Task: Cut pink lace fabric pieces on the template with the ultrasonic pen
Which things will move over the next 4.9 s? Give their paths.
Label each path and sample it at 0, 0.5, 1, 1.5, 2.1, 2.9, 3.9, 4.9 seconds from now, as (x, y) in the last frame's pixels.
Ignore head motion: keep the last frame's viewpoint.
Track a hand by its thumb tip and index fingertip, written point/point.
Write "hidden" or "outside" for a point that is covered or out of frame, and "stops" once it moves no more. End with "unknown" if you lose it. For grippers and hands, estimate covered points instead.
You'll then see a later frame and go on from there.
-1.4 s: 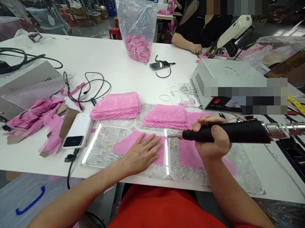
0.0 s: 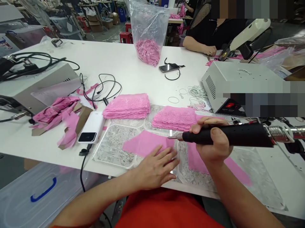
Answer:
black ultrasonic pen: (229, 136) (216, 134) (200, 129) (194, 127) (242, 144) (247, 150) (303, 152) (274, 142)
left hand: (176, 178)/(178, 161) (176, 179)/(179, 161) (177, 179)/(179, 161) (176, 178)/(179, 161) (171, 177)/(175, 167) (170, 181)/(174, 172) (183, 176)/(188, 169) (200, 169)/(199, 154)
right hand: (212, 129)/(206, 126) (199, 127)/(196, 126) (185, 124)/(183, 121) (179, 121)/(179, 121) (225, 140)/(215, 135) (229, 146)/(218, 140) (278, 143)/(262, 137) (254, 135)/(246, 129)

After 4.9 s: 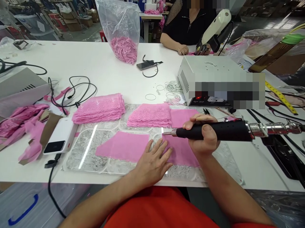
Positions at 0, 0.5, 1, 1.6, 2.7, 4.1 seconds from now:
black ultrasonic pen: (217, 131) (223, 134) (224, 139) (222, 138) (256, 141) (261, 141)
left hand: (172, 164)/(172, 149) (171, 172)/(172, 159) (168, 178)/(170, 166) (167, 178)/(170, 166) (168, 156)/(170, 144) (169, 152)/(169, 141)
right hand: (203, 126)/(198, 121) (210, 127)/(202, 124) (210, 135)/(201, 130) (209, 136)/(201, 132) (241, 132)/(231, 128) (244, 133)/(235, 130)

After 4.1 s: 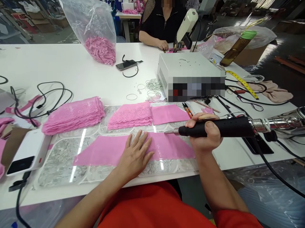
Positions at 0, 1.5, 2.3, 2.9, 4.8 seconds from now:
black ultrasonic pen: (219, 128) (250, 142) (263, 150) (259, 151) (230, 156)
lined pink lace piece: (167, 146) (167, 146) (167, 146) (167, 146) (147, 138)
left hand: (151, 151)/(151, 139) (150, 150)/(151, 138) (150, 149)/(152, 138) (149, 149)/(154, 137) (133, 124)/(136, 125)
right hand: (206, 123)/(201, 121) (238, 133)/(231, 130) (250, 140)/(241, 135) (252, 142)/(243, 138) (199, 174)/(197, 167)

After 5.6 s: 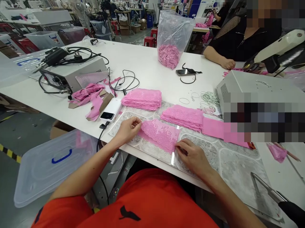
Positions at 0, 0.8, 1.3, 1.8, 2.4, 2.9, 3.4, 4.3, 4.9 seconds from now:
lined pink lace piece: hidden hidden hidden (153, 134) (141, 94) hidden hidden hidden hidden
lined pink lace piece: (161, 134) (156, 135) (155, 138) (155, 133) (142, 93) stops
sheer pink lace piece: hidden hidden hidden hidden hidden (181, 110) (179, 111) (158, 136) (158, 136)
left hand: (142, 124)/(140, 125) (134, 129)/(135, 130) (132, 139)/(137, 131) (131, 124)/(131, 127) (126, 94)/(125, 97) (165, 115)/(167, 114) (173, 105)/(172, 108) (162, 114)/(163, 114) (166, 108)/(165, 112)
right hand: (177, 146)/(174, 147) (172, 151)/(169, 152) (171, 153)/(168, 153) (172, 132)/(174, 137) (158, 96)/(156, 97) (187, 117)/(186, 115) (189, 116)/(188, 113) (179, 114)/(176, 113) (178, 113)/(175, 113)

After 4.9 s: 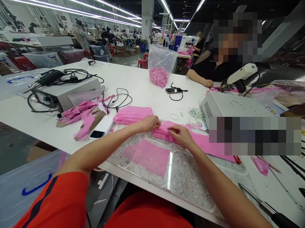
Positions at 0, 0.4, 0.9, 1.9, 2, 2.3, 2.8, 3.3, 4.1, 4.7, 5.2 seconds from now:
sheer pink lace piece: (165, 129) (166, 129) (168, 129) (194, 121) (209, 144) (200, 176) (199, 178) (200, 183) stops
plain pink mesh piece: hidden hidden hidden hidden hidden (213, 143) (213, 143) (216, 144) (213, 149) (208, 179) (210, 181)
plain pink mesh piece: hidden hidden hidden hidden hidden (213, 143) (213, 143) (217, 144) (215, 149) (210, 179) (212, 181)
left hand: (158, 125)/(157, 129) (161, 130)/(161, 126) (161, 129)/(162, 124) (185, 129)/(182, 130) (186, 146)/(184, 146) (179, 176)/(180, 176) (189, 174)/(191, 170) (203, 146)/(201, 141) (203, 153)/(199, 154) (190, 178)/(188, 183) (190, 178)/(189, 182)
right hand: (169, 131)/(167, 130) (162, 128)/(160, 129) (162, 128)/(161, 129) (208, 118)/(206, 119) (233, 146)/(231, 146) (235, 187)/(233, 189) (234, 185)/(232, 181) (242, 167)/(239, 165) (224, 163)/(219, 161) (224, 202)/(216, 194) (195, 183)/(193, 185)

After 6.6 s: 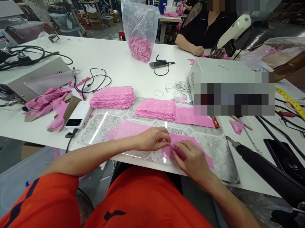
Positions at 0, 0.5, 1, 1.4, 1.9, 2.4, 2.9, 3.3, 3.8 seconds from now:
plain pink mesh piece: (188, 148) (181, 151) (181, 151) (181, 151) (181, 151) (181, 151) (179, 146) (183, 146) (186, 146)
plain pink mesh piece: (188, 144) (180, 142) (147, 137) (141, 136) (137, 136) (133, 135) (133, 131) stops
left hand: (168, 143)/(169, 146) (162, 144)/(164, 149) (142, 122)/(146, 128) (136, 128)/(134, 127) (125, 132)/(129, 128) (116, 135)/(120, 131) (158, 154)/(166, 148) (163, 155)/(172, 149) (171, 152)/(178, 149)
right hand: (176, 150)/(174, 147) (200, 141)/(196, 139) (142, 125)/(138, 127) (155, 128)/(154, 127) (157, 129)/(158, 132) (153, 128)/(151, 130) (186, 142)/(188, 136) (199, 149)/(200, 146) (225, 162)/(221, 157)

